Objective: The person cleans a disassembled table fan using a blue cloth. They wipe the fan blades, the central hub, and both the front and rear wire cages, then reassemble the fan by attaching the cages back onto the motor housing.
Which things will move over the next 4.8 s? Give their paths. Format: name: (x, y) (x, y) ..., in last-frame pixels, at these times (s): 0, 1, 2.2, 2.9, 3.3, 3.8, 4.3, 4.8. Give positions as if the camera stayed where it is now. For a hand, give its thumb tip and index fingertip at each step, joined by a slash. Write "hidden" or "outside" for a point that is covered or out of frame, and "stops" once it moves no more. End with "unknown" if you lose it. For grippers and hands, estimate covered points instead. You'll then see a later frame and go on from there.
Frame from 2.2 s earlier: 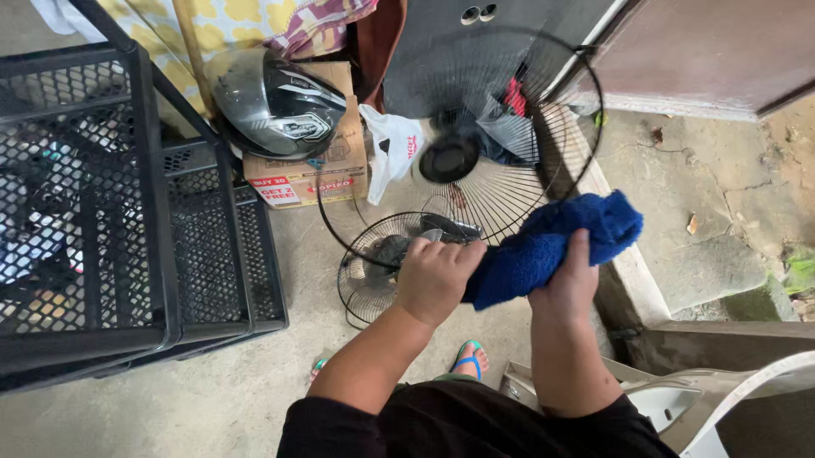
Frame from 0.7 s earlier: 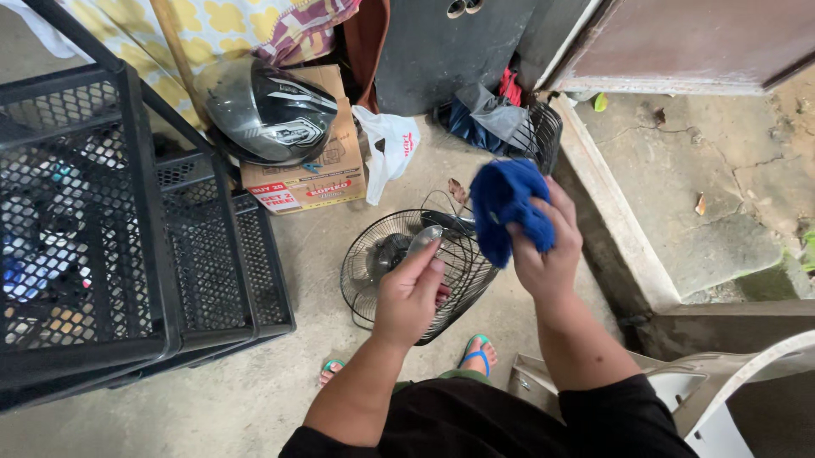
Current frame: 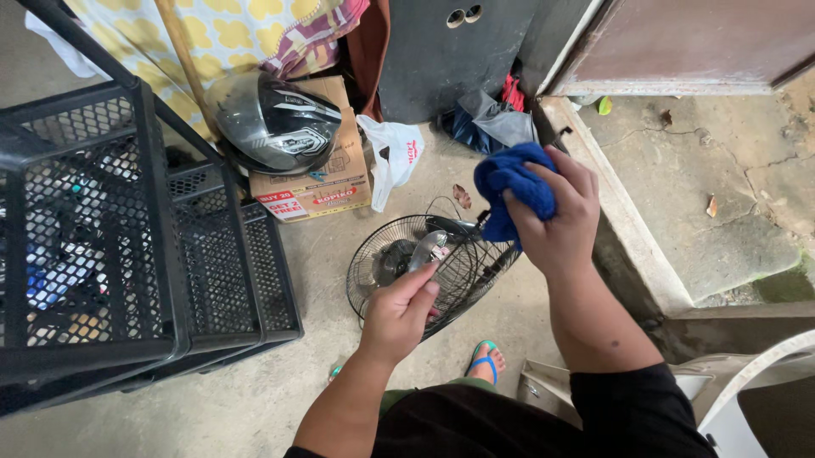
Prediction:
black wire front fan cage: (484, 242) (480, 265) (479, 216) (436, 255) (473, 231) (518, 209) (504, 238) (513, 226)
blue cloth: (514, 187) (586, 169) (539, 265) (619, 181) (541, 214) (529, 258) (561, 168) (569, 244)
left hand: (434, 286)/(437, 264) (386, 311)/(392, 287) (342, 310)/(345, 285) (255, 285)/(253, 253) (459, 274)/(441, 234) (421, 236)/(427, 237) (421, 271)/(424, 264) (396, 279)/(407, 278)
right hand: (513, 197)/(531, 169) (602, 175)/(601, 146) (564, 254)/(562, 237) (622, 165)/(622, 142) (535, 227)/(546, 196) (508, 260)/(523, 245) (560, 177)/(577, 142) (559, 243)/(582, 225)

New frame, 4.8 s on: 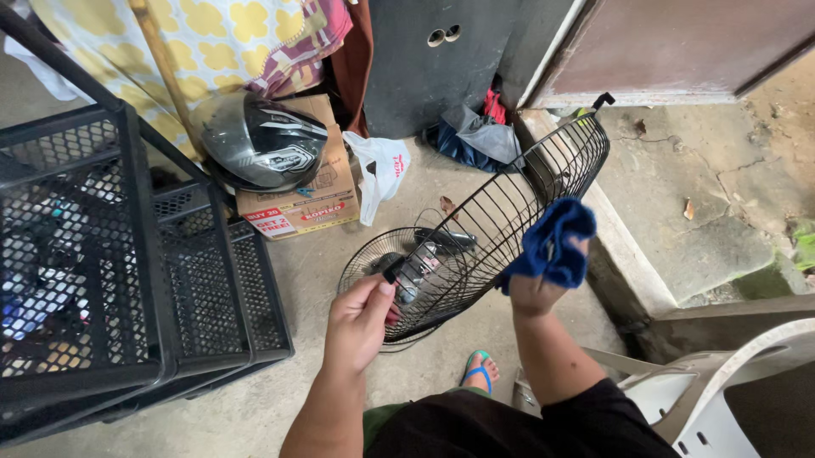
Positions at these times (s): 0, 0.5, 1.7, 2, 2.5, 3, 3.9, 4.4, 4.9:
black wire front fan cage: (499, 229) (490, 235) (450, 266) (466, 252) (499, 218) (498, 234) (494, 245) (474, 224) (458, 271)
blue cloth: (553, 244) (572, 220) (560, 219) (529, 219) (524, 270) (574, 142) (627, 145) (617, 215) (590, 211)
left hand: (387, 285)/(398, 284) (368, 292)/(378, 289) (295, 299)/(281, 272) (456, 288)/(436, 253) (400, 253)/(410, 241) (405, 272)/(410, 259) (372, 304)/(378, 291) (323, 305)/(332, 291) (290, 297)/(292, 283)
right hand: (543, 243)/(565, 225) (563, 217)/(567, 198) (552, 226)/(567, 201) (511, 241)/(526, 201) (508, 263)/(520, 256) (580, 156)/(589, 120) (632, 145)/(631, 134) (650, 229)/(646, 202) (610, 178)/(600, 186)

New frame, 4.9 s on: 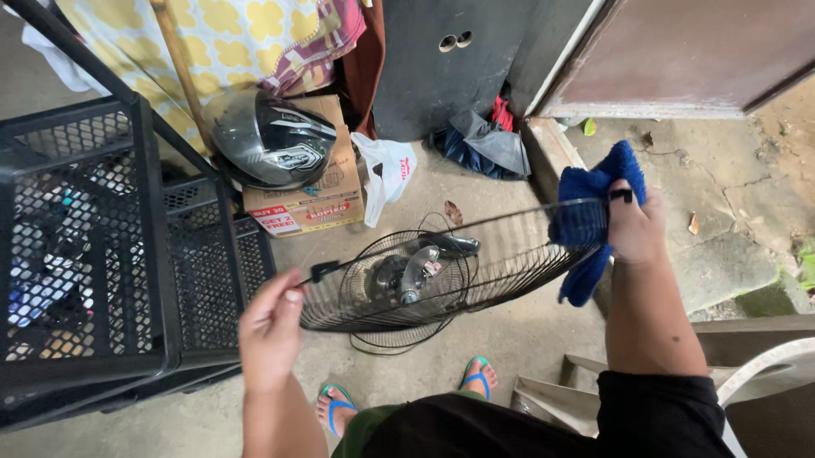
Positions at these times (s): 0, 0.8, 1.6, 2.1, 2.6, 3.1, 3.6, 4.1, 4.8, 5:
black wire front fan cage: (458, 270) (506, 221) (508, 226) (492, 252) (508, 220) (486, 255) (489, 260) (480, 271) (505, 215) (496, 235)
blue cloth: (592, 214) (531, 247) (557, 241) (603, 153) (584, 228) (635, 169) (615, 217) (545, 239) (533, 256) (589, 188)
left hand: (290, 291)/(292, 277) (430, 249)/(436, 235) (386, 286)/(393, 269) (385, 313)/(392, 296) (373, 309)/(383, 294) (346, 321)/(353, 307) (260, 343)/(232, 298) (450, 261)/(453, 249) (398, 251)/(404, 236) (395, 269)/(401, 255)
right hand: (613, 182)/(602, 190) (507, 260)/(518, 246) (541, 240)/(561, 214) (612, 152)/(606, 146) (591, 216)/(587, 199) (633, 174)/(624, 142) (592, 228)/(600, 194) (512, 237)/(513, 205) (524, 252)/(549, 240) (600, 191)/(618, 145)

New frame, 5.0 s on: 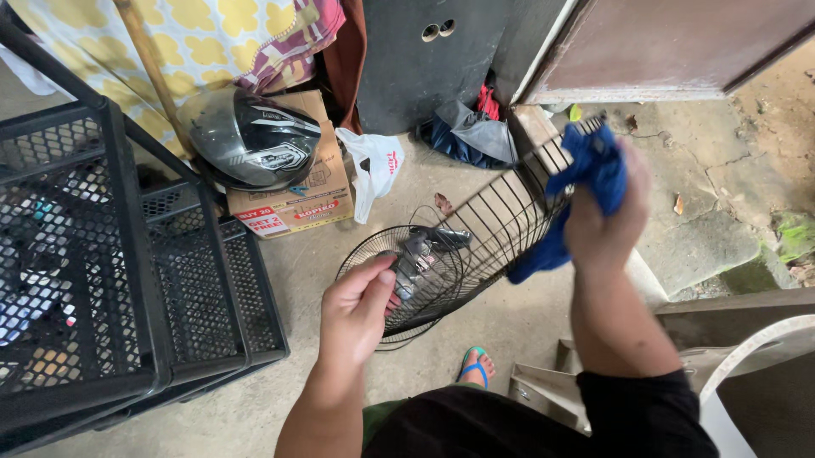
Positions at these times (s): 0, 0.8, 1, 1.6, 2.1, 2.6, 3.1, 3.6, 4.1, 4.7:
black wire front fan cage: (490, 235) (484, 244) (483, 235) (474, 187) (450, 167) (448, 178) (432, 189) (405, 221) (406, 223) (423, 215)
blue cloth: (583, 184) (619, 145) (605, 177) (545, 220) (507, 250) (492, 237) (500, 225) (498, 248) (515, 263) (514, 283)
left hand: (390, 274)/(395, 259) (366, 295)/(370, 282) (358, 286)/(361, 274) (342, 273)/(348, 259) (317, 276)/(329, 258) (349, 269)/(355, 255) (352, 272)/(361, 261) (350, 269)/(354, 260) (356, 268)/(360, 264) (371, 281)/(374, 273)
right hand: (593, 187)/(611, 141) (618, 148)/(608, 140) (597, 177)/(591, 163) (544, 221)/(554, 197) (503, 255)/(519, 234) (487, 249)/(503, 216) (501, 226)/(498, 213) (524, 229)/(506, 223) (530, 258)/(532, 245) (520, 279)/(527, 273)

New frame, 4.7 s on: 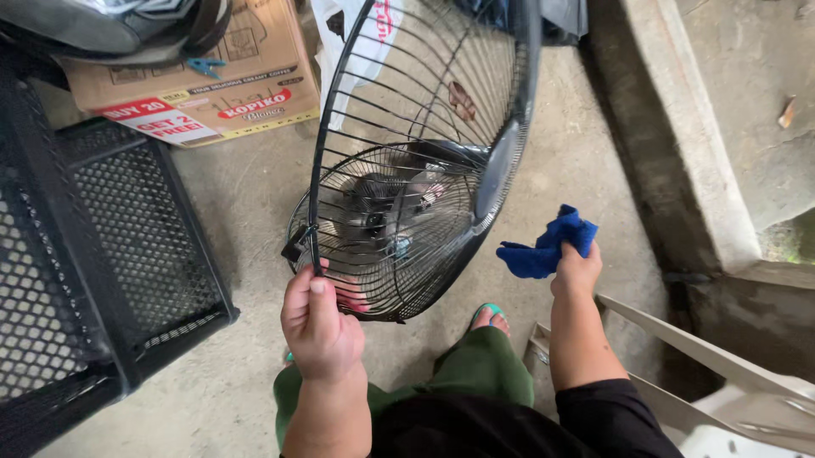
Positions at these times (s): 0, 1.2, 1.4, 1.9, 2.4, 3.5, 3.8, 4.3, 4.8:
black wire front fan cage: (427, 146) (397, 168) (388, 166) (428, 156) (426, 165) (407, 212) (411, 219) (410, 226) (404, 219)
blue cloth: (551, 244) (513, 216) (506, 222) (512, 219) (507, 228) (498, 226) stops
left hand: (317, 283)/(323, 264) (271, 322)/(271, 302) (267, 322)/(269, 299) (256, 310)/(297, 281) (276, 287)/(301, 283) (281, 287)/(295, 278) (299, 289)/(304, 272) (307, 288)/(309, 285) (298, 291)/(307, 284)
right hand: (562, 240)/(573, 230) (501, 221)/(466, 217) (476, 222)/(439, 221) (532, 207)/(500, 205) (549, 212)/(516, 197) (550, 193)/(525, 195) (548, 191)/(527, 196) (527, 194)/(512, 194) (516, 196)/(513, 190)

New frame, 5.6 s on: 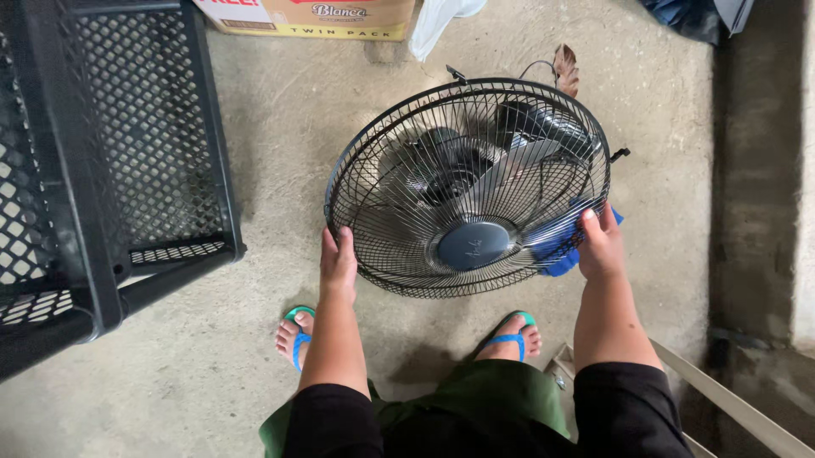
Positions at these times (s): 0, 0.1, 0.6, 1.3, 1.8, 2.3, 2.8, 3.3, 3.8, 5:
black wire front fan cage: (469, 191) (469, 191) (452, 188) (456, 184) (462, 183) (462, 183) (462, 184) (457, 182) (457, 180) (445, 176)
blue cloth: (568, 242) (567, 242) (571, 234) (571, 232) (557, 232) (565, 232) (571, 232) (566, 231) (557, 245) (534, 227)
table fan body with blades and rear cage: (463, 172) (463, 172) (451, 170) (457, 166) (456, 163) (460, 164) (464, 163) (463, 163) (482, 164) (452, 152)
left hand: (345, 228)/(333, 219) (345, 229)/(328, 224) (332, 232)/(320, 223) (331, 233)/(312, 224) (336, 230)/(321, 227) (339, 235)/(325, 229) (348, 233)/(326, 222) (342, 230)/(328, 222) (368, 221)/(323, 210) (354, 232)/(322, 223)
right hand: (588, 211)/(590, 191) (586, 209)/(587, 189) (571, 203)/(573, 185) (576, 203)/(584, 181) (584, 199)/(593, 178) (581, 195)/(581, 175) (581, 193)/(581, 176) (577, 193)/(576, 180) (569, 196)/(578, 176) (566, 182)/(580, 180)

